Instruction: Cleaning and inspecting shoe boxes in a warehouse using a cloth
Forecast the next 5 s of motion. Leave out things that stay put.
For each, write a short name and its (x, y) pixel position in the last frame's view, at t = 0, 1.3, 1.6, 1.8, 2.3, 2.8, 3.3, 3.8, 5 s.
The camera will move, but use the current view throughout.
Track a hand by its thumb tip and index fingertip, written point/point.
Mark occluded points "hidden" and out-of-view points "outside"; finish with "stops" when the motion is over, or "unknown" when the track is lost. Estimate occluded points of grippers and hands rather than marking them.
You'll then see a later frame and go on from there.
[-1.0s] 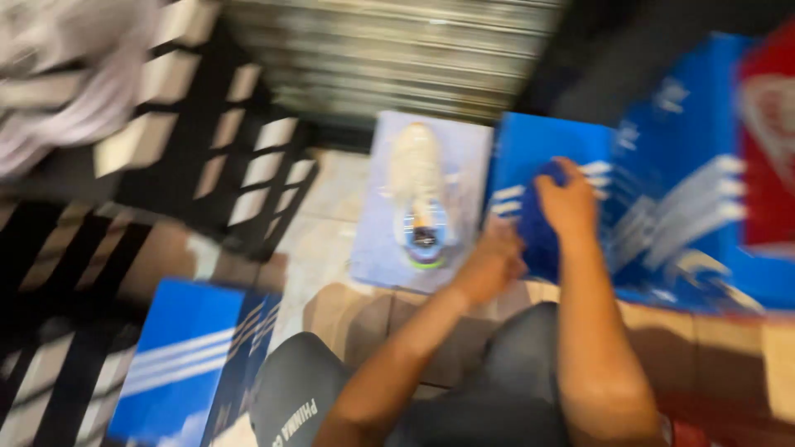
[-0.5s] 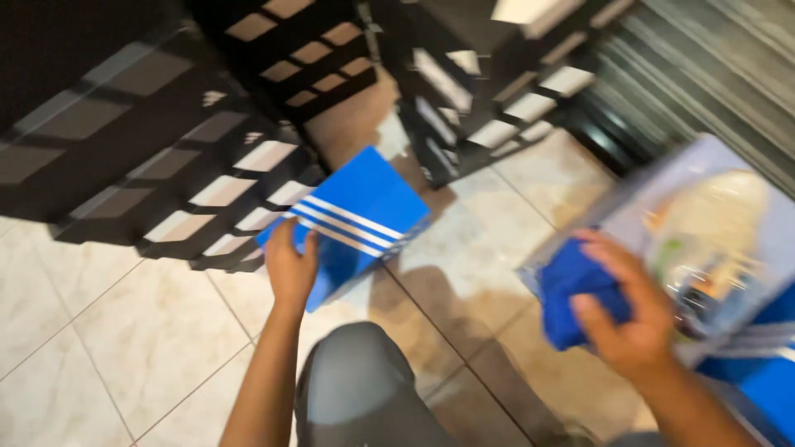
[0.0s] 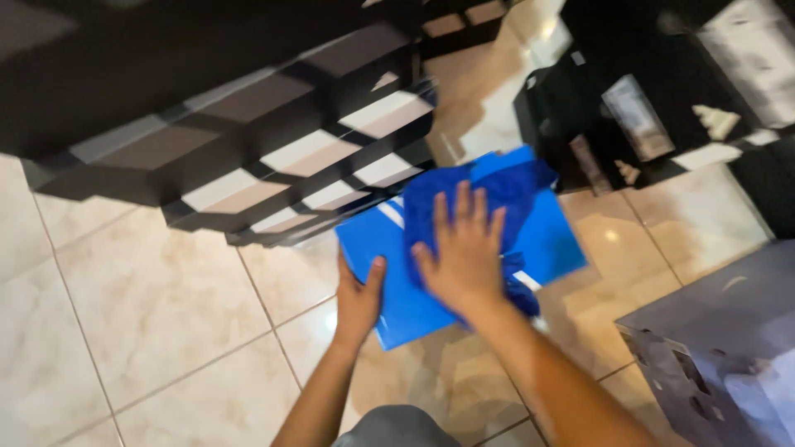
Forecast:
blue cleaning cloth: (470, 223) (413, 271) (518, 236) (412, 258) (469, 285) (542, 276) (449, 328) (453, 309) (378, 314)
left hand: (383, 251)/(344, 230) (358, 263)/(344, 239) (364, 260)/(351, 231) (360, 256)/(351, 234) (359, 263)/(346, 239) (357, 264)/(343, 243) (356, 268)/(334, 242) (359, 261)/(334, 236) (351, 294)/(330, 260)
right hand: (416, 253)/(430, 205) (392, 279)/(367, 246) (477, 207)/(471, 171) (384, 297)/(367, 258) (443, 302)/(445, 255) (547, 215)/(539, 198) (442, 310)/(449, 303) (471, 300)/(473, 287) (493, 252)/(529, 192)

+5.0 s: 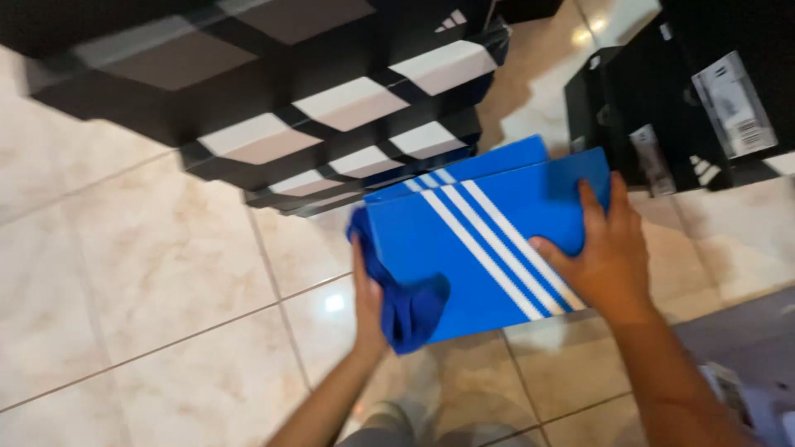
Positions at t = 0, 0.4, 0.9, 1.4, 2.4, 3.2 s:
blue cleaning cloth: (400, 296) (403, 296) (554, 201) (440, 230) (385, 339) (383, 320)
blue shoe box with white stripes: (491, 248) (492, 251) (485, 257) (517, 247) (490, 214) (476, 209)
left hand: (374, 271)/(353, 232) (385, 306)/(366, 259) (574, 164)/(558, 146) (454, 237)/(457, 208) (391, 284)/(381, 247) (375, 249)/(418, 263)
right hand: (536, 242)/(588, 178) (541, 241)/(590, 183) (536, 240)/(581, 187) (543, 227)/(590, 173) (619, 214)/(607, 195) (632, 235)/(581, 206)

